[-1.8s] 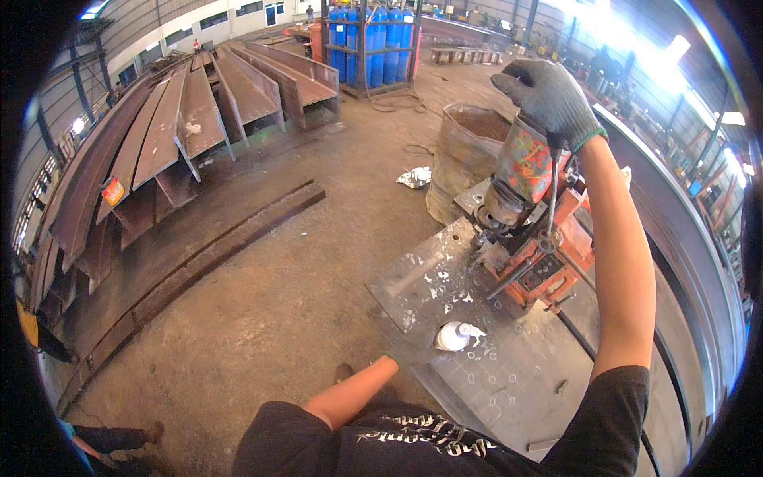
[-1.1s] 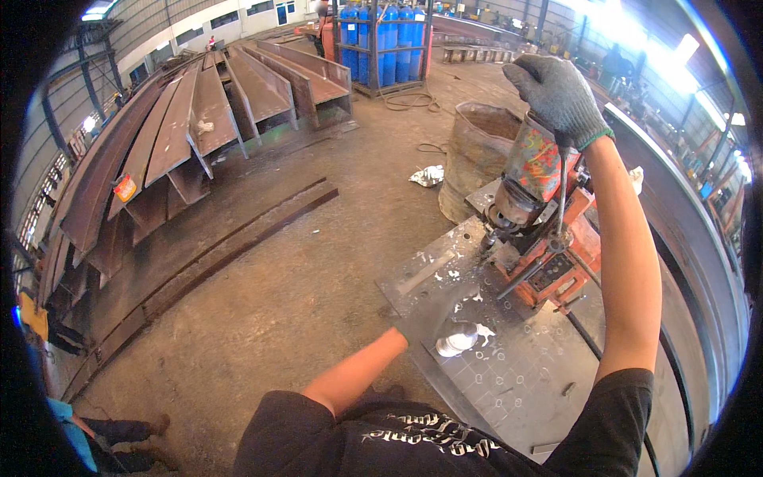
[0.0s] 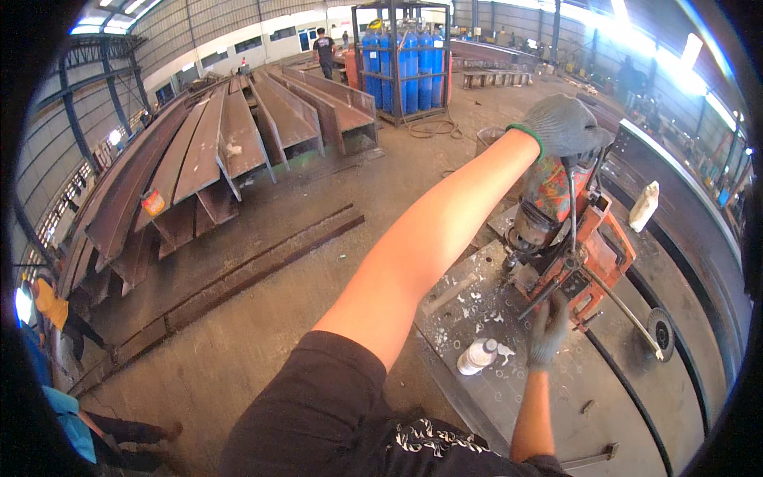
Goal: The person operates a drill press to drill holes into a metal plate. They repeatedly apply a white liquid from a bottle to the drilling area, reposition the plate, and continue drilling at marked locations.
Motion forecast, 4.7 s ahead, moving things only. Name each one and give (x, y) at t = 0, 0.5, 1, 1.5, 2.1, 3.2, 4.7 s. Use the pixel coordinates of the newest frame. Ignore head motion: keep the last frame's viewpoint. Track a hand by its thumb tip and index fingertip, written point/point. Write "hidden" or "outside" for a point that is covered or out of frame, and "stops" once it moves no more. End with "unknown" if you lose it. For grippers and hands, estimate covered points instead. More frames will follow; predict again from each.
plastic bottle of white liquid: (477, 357) (477, 354) (476, 339) (473, 341) (474, 338) (472, 335) (464, 305)
three-spoke drill feed handle: (573, 259) (571, 258) (571, 257) (575, 257) (576, 260) (570, 257) (543, 235)
left hand: (605, 138)/(583, 138) (607, 141)/(580, 144) (601, 136)/(579, 138) (600, 130)/(577, 133) (603, 143)/(590, 133) (615, 150)/(606, 135) (603, 145)/(583, 140)
right hand: (546, 304)/(554, 290) (466, 370)/(501, 343) (468, 337)/(480, 331) (463, 333)/(473, 329) (470, 328)/(477, 328) (473, 324)/(477, 328) (470, 312)/(472, 321)

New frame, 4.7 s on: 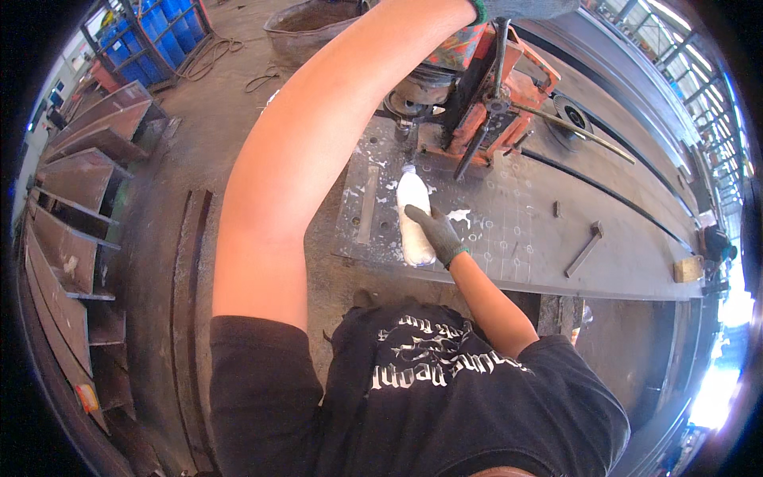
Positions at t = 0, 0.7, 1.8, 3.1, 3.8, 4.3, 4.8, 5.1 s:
plastic bottle of white liquid: (415, 217) (394, 235) (402, 234) (395, 247) (393, 245) (395, 246) (392, 247) (389, 244)
three-spoke drill feed handle: (497, 106) (512, 98) (527, 115) (487, 96) (487, 93) (488, 92) (486, 93) (481, 92)
left hand: outside (574, 4)/outside outside outside outside outside/(506, 3) outside/(502, 1) outside
right hand: (409, 209)/(411, 211) (388, 222)/(405, 211) (387, 222)/(393, 199) (389, 238)/(393, 235) stops

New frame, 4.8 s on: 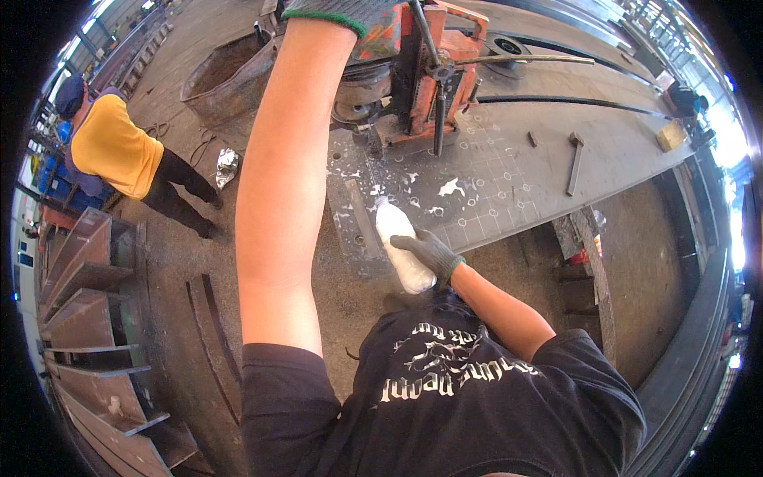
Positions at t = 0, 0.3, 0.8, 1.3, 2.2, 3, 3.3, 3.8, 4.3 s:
plastic bottle of white liquid: (403, 247) (399, 246) (402, 246) (401, 230) (404, 237) (404, 232) (402, 246) stops
three-spoke drill feed handle: (441, 68) (436, 70) (446, 70) (449, 69) (454, 68) (446, 70) (449, 70) (444, 69) (461, 66)
right hand: (395, 241)/(398, 235) (392, 241)/(396, 234) (394, 241)/(395, 236) (389, 243)/(407, 208) (393, 255)/(409, 217) (396, 253)/(406, 220) (392, 247)/(395, 234) (391, 242)/(393, 242) (389, 243)/(391, 247)

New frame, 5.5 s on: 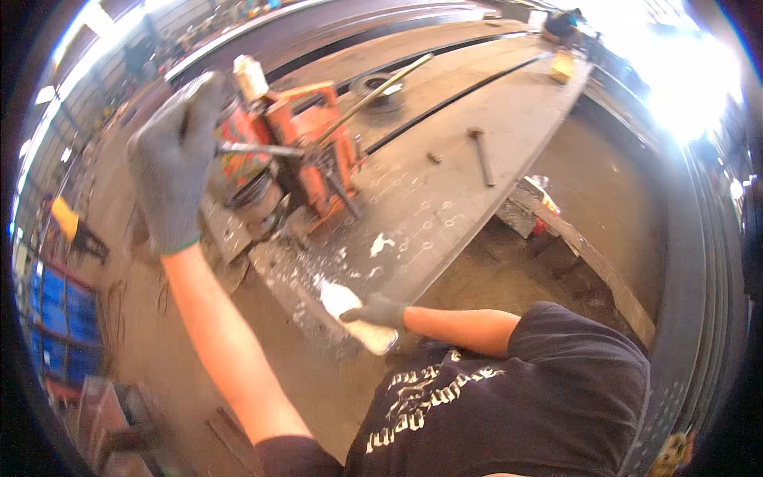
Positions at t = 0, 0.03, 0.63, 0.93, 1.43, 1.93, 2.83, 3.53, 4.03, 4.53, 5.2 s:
plastic bottle of white liquid: (356, 317) (357, 317) (358, 315) (358, 314) (359, 312) (355, 317) (366, 285) (373, 285) (371, 279) (372, 283) (373, 271)
three-spoke drill feed handle: (312, 153) (306, 157) (284, 173) (294, 165) (300, 163) (284, 169) (312, 148) (306, 148) (309, 148) (305, 153) (311, 153)
left hand: (210, 88)/(205, 104) (209, 90)/(204, 106) (228, 77)/(205, 132) (247, 79)/(209, 124) (250, 93)/(206, 139) (211, 107)/(179, 150) (196, 109)/(175, 133) (142, 132)/(124, 171) (138, 146)/(136, 175) (124, 167)/(119, 190) (142, 136)/(130, 160)
right hand: (342, 319)/(353, 313) (342, 319)/(353, 316) (344, 316)/(349, 311) (344, 316)/(349, 309) (347, 314)/(351, 308) (343, 320)/(347, 311) (356, 286)/(353, 284) (363, 286)/(361, 286) (363, 281)/(361, 280) (364, 284)/(358, 284) (392, 267)/(353, 253)

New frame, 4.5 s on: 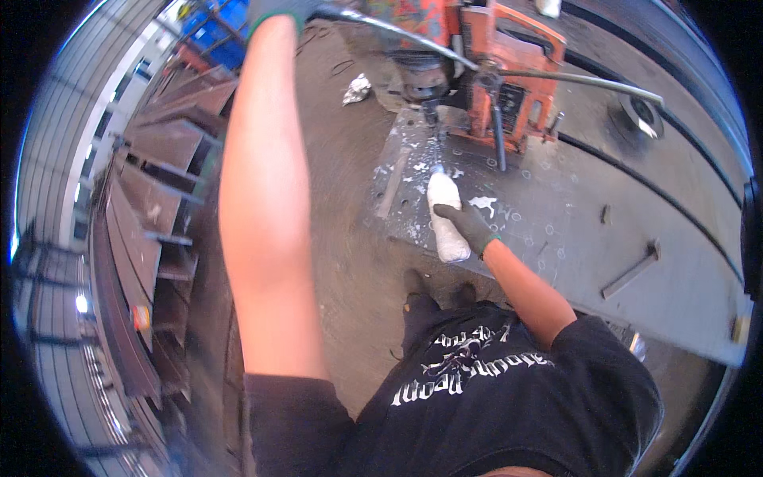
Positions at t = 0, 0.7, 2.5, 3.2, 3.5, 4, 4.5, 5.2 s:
plastic bottle of white liquid: (447, 217) (452, 210) (465, 206) stops
three-spoke drill feed handle: (489, 74) (491, 78) (450, 91) (444, 86) stops
left hand: outside outside (473, 205)/(469, 198) (460, 189)/(474, 196) (461, 190)/(470, 189) stops
right hand: (438, 209)/(442, 205) (464, 226)/(457, 183) (252, 40)/(269, 17) (249, 42)/(267, 16) (256, 47)/(270, 19) (255, 49)/(270, 21) (252, 51)/(271, 20) (253, 55)/(274, 25)

